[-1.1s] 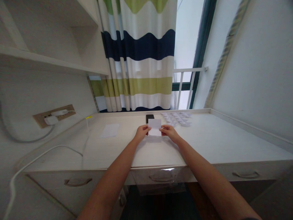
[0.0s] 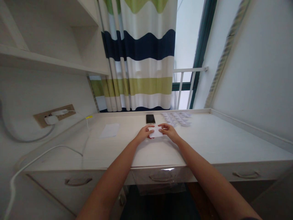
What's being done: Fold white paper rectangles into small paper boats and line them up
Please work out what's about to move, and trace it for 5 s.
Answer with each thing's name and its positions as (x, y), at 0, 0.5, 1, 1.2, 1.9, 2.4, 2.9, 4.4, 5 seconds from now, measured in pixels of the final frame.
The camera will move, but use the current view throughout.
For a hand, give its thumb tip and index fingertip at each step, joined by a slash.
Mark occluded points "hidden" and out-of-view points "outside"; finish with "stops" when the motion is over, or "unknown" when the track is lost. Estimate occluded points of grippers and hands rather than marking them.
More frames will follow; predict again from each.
white paper sheet: (156, 131) (156, 133) (156, 134) (156, 134) (157, 136) (157, 138) (157, 136) (158, 130) (154, 130)
left hand: (155, 131)/(155, 127) (155, 131)/(154, 133) (156, 132)/(154, 134) (156, 131)/(154, 134) (156, 132)/(155, 135) (156, 134)/(156, 137) (156, 131)/(155, 134) (159, 134)/(156, 130) (158, 132)/(157, 129)
right hand: (159, 131)/(158, 126) (158, 130)/(159, 130) (158, 130)/(157, 129) (158, 130)/(157, 130) (158, 131)/(158, 132) (158, 133)/(159, 134) (159, 131)/(159, 132) (160, 127)/(159, 129) (159, 131)/(157, 130)

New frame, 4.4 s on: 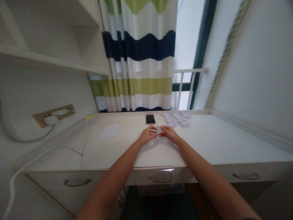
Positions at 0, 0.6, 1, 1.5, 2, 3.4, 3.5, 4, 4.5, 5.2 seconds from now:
white paper sheet: (158, 131) (154, 131) (155, 134) (154, 133) (155, 137) (151, 136) (151, 136) (150, 137) (152, 135) (154, 132)
left hand: (159, 134)/(156, 130) (158, 132)/(157, 130) (156, 130)/(154, 128) (154, 129)/(153, 128) (154, 131)/(154, 131) (151, 129)/(151, 129) (151, 129)/(151, 129) (152, 129)/(152, 129) (154, 128)/(153, 125) (156, 133)/(154, 129)
right hand: (160, 127)/(159, 130) (159, 131)/(157, 131) (160, 130)/(158, 128) (158, 131)/(156, 129) (157, 133)/(157, 133) (157, 134)/(151, 132) (157, 134)/(151, 132) (155, 134)/(152, 132) (156, 132)/(156, 131) (157, 131)/(158, 130)

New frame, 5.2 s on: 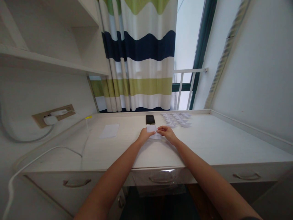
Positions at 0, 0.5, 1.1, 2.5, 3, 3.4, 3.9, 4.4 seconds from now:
white paper sheet: (153, 132) (154, 132) (157, 135) (153, 130) (156, 134) (157, 136) stops

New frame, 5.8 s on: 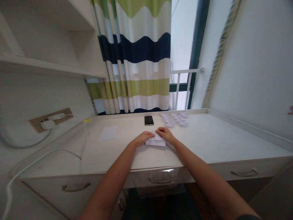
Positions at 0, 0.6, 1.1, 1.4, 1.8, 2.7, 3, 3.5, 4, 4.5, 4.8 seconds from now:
white paper sheet: (156, 141) (156, 141) (156, 141) (156, 142) (156, 141) (157, 139) (157, 139) (156, 138) (157, 139) (149, 128) (150, 128)
left hand: (156, 135)/(155, 139) (156, 137)/(156, 140) (157, 139)/(156, 141) (158, 139)/(156, 141) (157, 138)/(156, 141) (157, 137)/(156, 140) (157, 133)/(158, 138) (155, 130)/(157, 137) (158, 137)/(154, 140) (148, 127)/(148, 128) (149, 128)/(149, 129)
right hand: (155, 131)/(159, 135) (154, 133)/(155, 136) (154, 133)/(155, 135) (156, 131)/(156, 134) (154, 132)/(155, 136) (156, 129)/(158, 136) (155, 130)/(157, 135) (156, 129)/(158, 135) (155, 130)/(156, 136) (158, 128)/(155, 125) (158, 129)/(155, 125)

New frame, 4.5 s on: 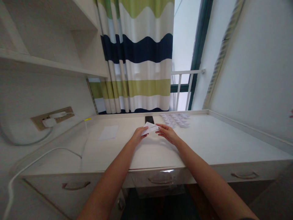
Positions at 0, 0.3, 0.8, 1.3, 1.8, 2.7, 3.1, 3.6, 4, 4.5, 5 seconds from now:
left hand: (149, 127)/(149, 128) (149, 128)/(149, 129) (152, 130)/(151, 131) (153, 128)/(153, 128) (153, 129)/(152, 130) (152, 127)/(150, 122) (154, 131)/(151, 126) (153, 131)/(153, 128) (149, 127)/(150, 125) (148, 128)/(149, 127) (150, 131)/(150, 127)
right hand: (159, 129)/(156, 125) (159, 129)/(156, 125) (156, 135)/(153, 130) (158, 128)/(157, 129) (159, 127)/(158, 129) (159, 126)/(159, 126) (156, 129)/(157, 127) (156, 132)/(156, 129) (160, 132)/(158, 126) stops

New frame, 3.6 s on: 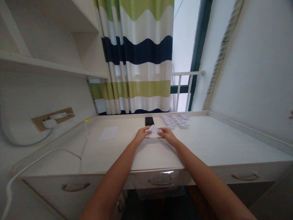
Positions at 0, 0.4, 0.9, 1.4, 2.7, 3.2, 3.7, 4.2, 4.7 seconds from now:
left hand: (153, 132)/(153, 129) (149, 128)/(150, 126) (148, 129)/(149, 128) (150, 132)/(150, 128) (149, 131)/(149, 128) (149, 131)/(149, 128) (150, 131)/(150, 129) (153, 134)/(154, 135) (153, 134)/(154, 135)
right hand: (156, 133)/(156, 130) (160, 133)/(158, 127) (160, 131)/(159, 129) (159, 133)/(158, 128) (161, 130)/(159, 128) (161, 129)/(160, 128) (161, 129)/(160, 129) (159, 131)/(158, 131) (157, 132)/(156, 132)

